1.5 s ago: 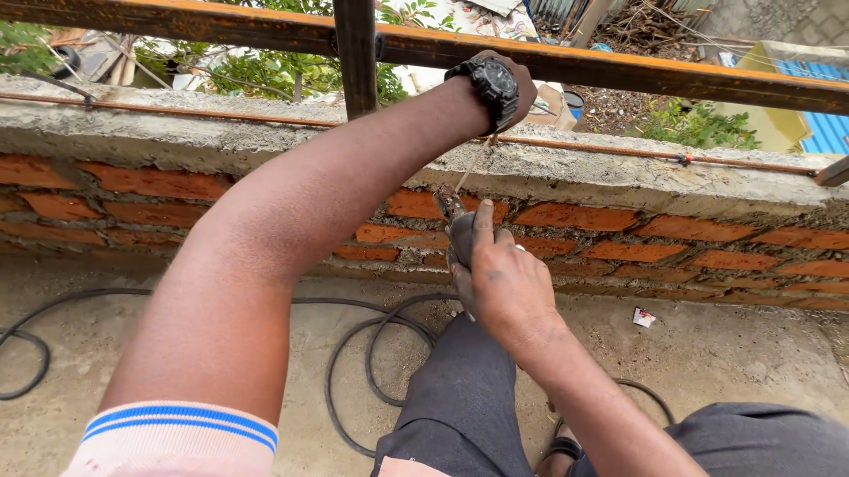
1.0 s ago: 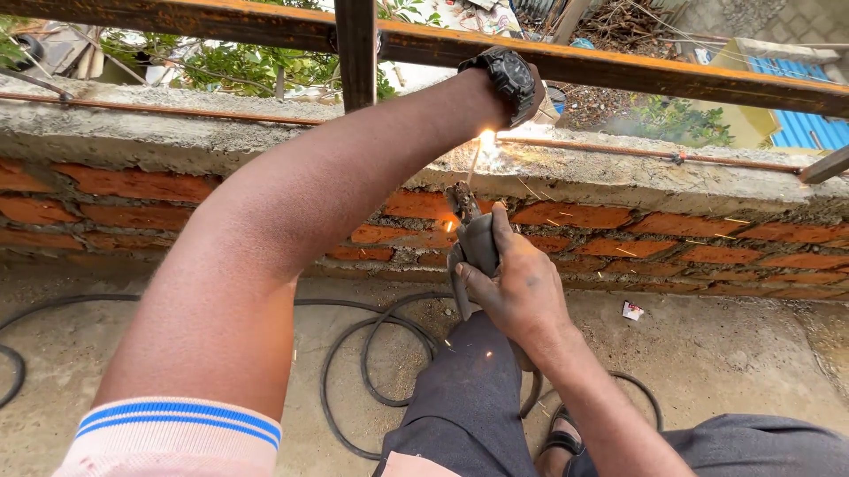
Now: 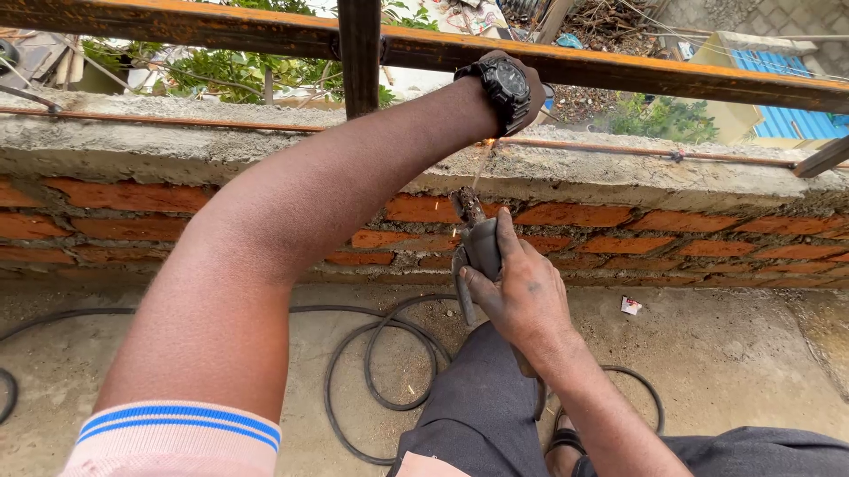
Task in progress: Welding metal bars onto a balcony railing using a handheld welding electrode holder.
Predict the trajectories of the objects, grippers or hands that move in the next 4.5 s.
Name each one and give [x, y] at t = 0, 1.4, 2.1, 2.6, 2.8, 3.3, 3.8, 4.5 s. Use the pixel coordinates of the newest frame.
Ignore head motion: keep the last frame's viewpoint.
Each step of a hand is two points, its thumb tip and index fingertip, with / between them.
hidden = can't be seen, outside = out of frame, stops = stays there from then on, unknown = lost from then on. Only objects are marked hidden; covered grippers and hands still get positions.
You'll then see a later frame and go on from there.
welding electrode holder: [482, 249] [591, 272] [556, 272] [559, 275] [559, 274] [560, 269] [553, 265] [552, 270]
thin spare welding rod: hidden [534, 94] [524, 88] [522, 88] [524, 89] [516, 89] [501, 88] hidden
left hand: [510, 106]/[504, 99] [493, 111]/[483, 112] [489, 118]/[480, 116] [491, 118]/[475, 119] [487, 118]/[476, 114] [481, 117]/[478, 112] [471, 117]/[470, 116] [486, 120]/[487, 118]
right hand: [466, 277]/[506, 207] [561, 271]/[592, 223] [563, 252]/[555, 230] [570, 250]/[558, 230] [572, 250]/[558, 229] [573, 246]/[555, 230] [567, 244]/[550, 226] [563, 240]/[550, 228]

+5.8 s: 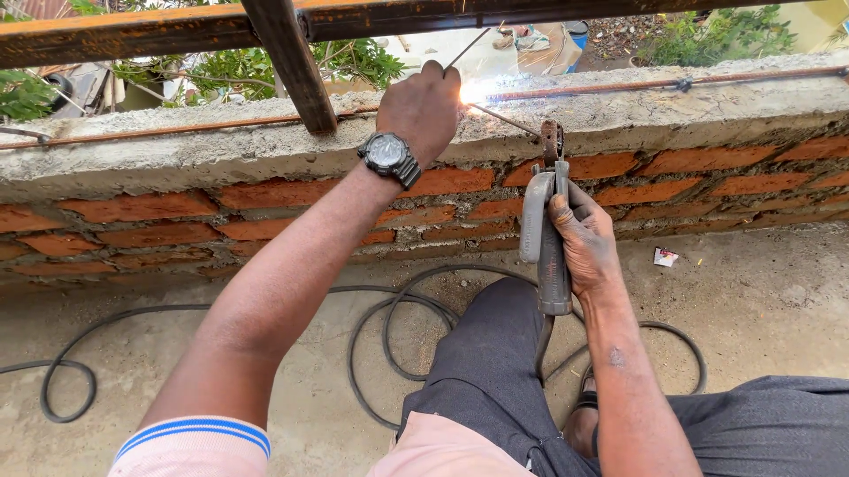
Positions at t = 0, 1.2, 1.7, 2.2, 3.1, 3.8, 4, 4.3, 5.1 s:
welding electrode holder: [552, 225] [549, 228] [586, 228] [819, 285] [665, 269] [351, 252] [222, 230] [158, 226] [127, 222]
thin spare welding rod: [467, 49] [483, 45] [418, 95] [410, 170] [400, 260] outside outside outside outside
short dark rebar stub: [21, 131] [21, 131] [21, 131] [21, 131] [21, 131] [21, 131] [21, 131] [39, 148] hidden
left hand: [443, 89]/[442, 84] [469, 87]/[458, 86] [419, 152]/[402, 159] unknown
right hand: [556, 200]/[544, 180] [548, 208]/[545, 183] [587, 208]/[585, 183] [790, 273]/[843, 229] [641, 294]/[699, 209] [350, 266]/[344, 194] [194, 216]/[208, 174] [113, 217]/[134, 204] [73, 252]/[95, 195]

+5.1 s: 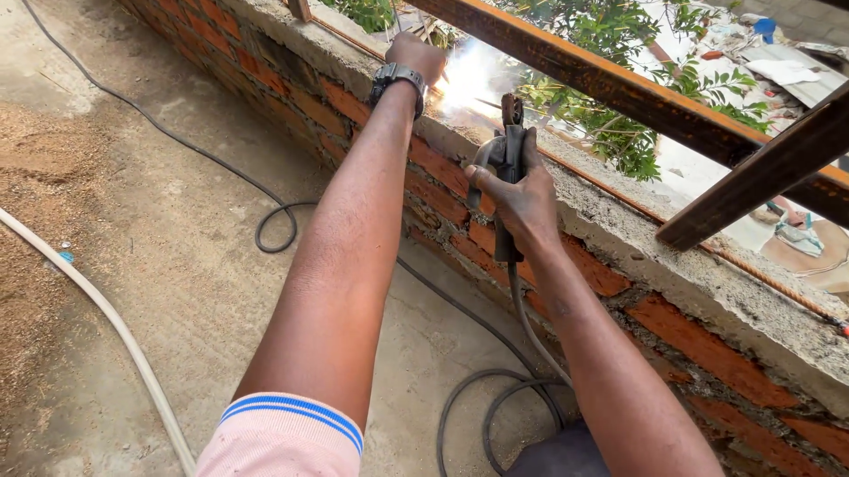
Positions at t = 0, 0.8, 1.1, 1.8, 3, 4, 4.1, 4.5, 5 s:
thin spare welding rod: [397, 19] [403, 10] [404, 24] [405, 26] [404, 35] [390, 68] [389, 84] [439, 84] [421, 59]
left hand: [431, 58]/[428, 55] [455, 48]/[439, 51] [444, 60]/[435, 55] [445, 58]/[433, 63] [440, 66]/[430, 73] [428, 103]/[425, 118] [426, 114]/[428, 131] [453, 126]/[443, 146] [435, 82]/[423, 101]
right hand: [469, 175]/[500, 147] [485, 172]/[497, 161] [489, 177]/[504, 154] [488, 171]/[506, 149] [485, 168]/[499, 147] [489, 165]/[512, 141] [486, 166]/[502, 146] [480, 164]/[489, 147] [481, 177]/[492, 145]

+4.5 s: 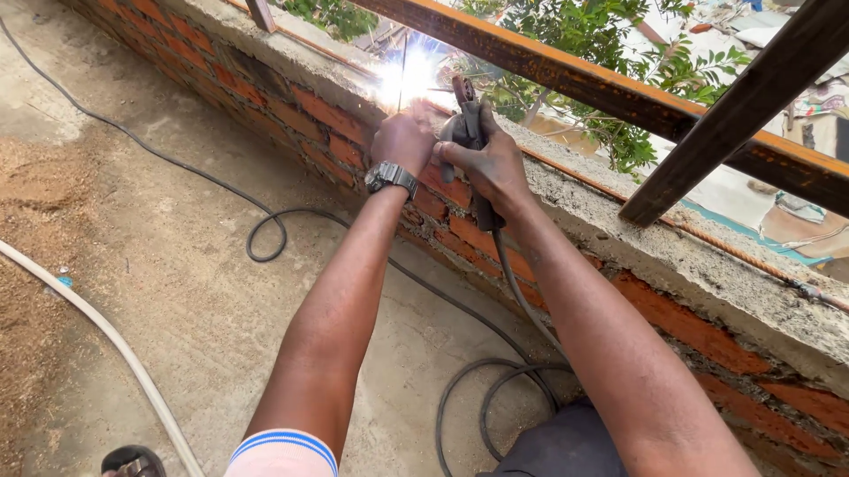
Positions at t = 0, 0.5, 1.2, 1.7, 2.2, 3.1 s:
welding electrode holder: [472, 151] [478, 156] [590, 332] [660, 343] outside outside
thin spare welding rod: [402, 74] [381, 50] outside hidden hidden hidden
left hand: [420, 115]/[413, 135] [397, 73]/[388, 92] [377, 426]/[383, 429] [310, 373]/[285, 373] [384, 297]/[379, 296] outside
right hand: [442, 149]/[450, 132] [443, 162]/[454, 130] [554, 351]/[622, 274] [636, 411]/[646, 335] outside outside

